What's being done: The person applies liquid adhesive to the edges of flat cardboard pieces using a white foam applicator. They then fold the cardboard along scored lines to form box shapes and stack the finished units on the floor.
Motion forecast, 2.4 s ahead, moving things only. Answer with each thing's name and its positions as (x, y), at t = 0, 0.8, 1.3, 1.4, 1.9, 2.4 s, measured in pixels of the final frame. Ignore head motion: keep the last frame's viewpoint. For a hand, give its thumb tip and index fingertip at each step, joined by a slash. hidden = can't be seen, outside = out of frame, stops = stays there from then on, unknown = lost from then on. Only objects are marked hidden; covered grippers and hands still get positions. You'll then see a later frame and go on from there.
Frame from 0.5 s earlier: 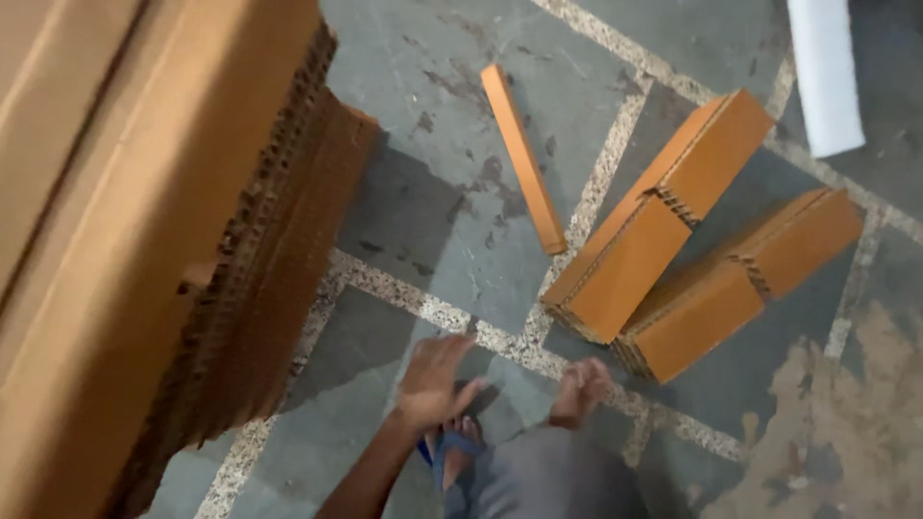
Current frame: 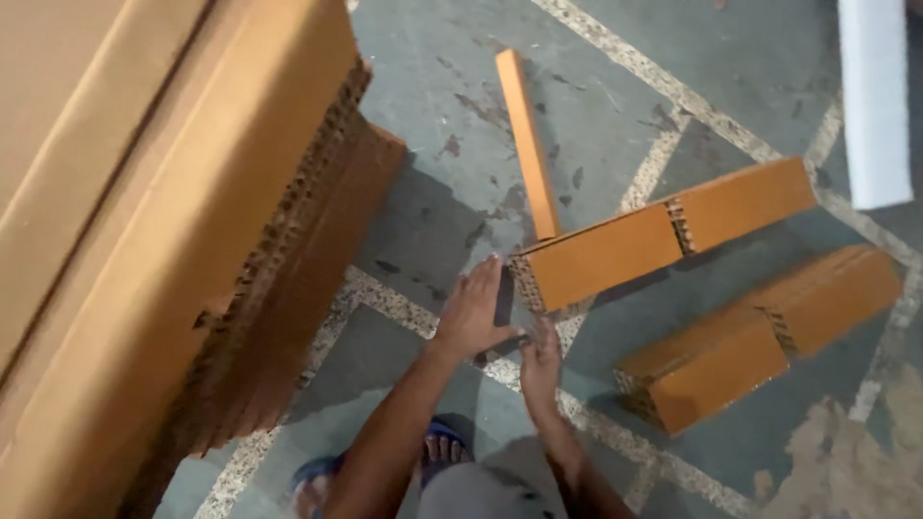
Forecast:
folded orange cardboard box: (666, 234) (641, 207) (553, 103) (546, 101) (544, 108) (548, 117)
folded orange cardboard box: (764, 334) (764, 328) (776, 308) (781, 295) (772, 261) (750, 229)
left hand: (520, 333)/(497, 259) (534, 275)/(514, 221) (479, 234)/(429, 185) (470, 231)/(410, 185) (465, 235)/(410, 190) (474, 247)/(421, 199)
right hand: (529, 345)/(545, 319) (622, 392)/(666, 403) (635, 382)/(663, 374) (640, 380)/(667, 366) (731, 339)/(725, 322) (779, 280)/(750, 257)

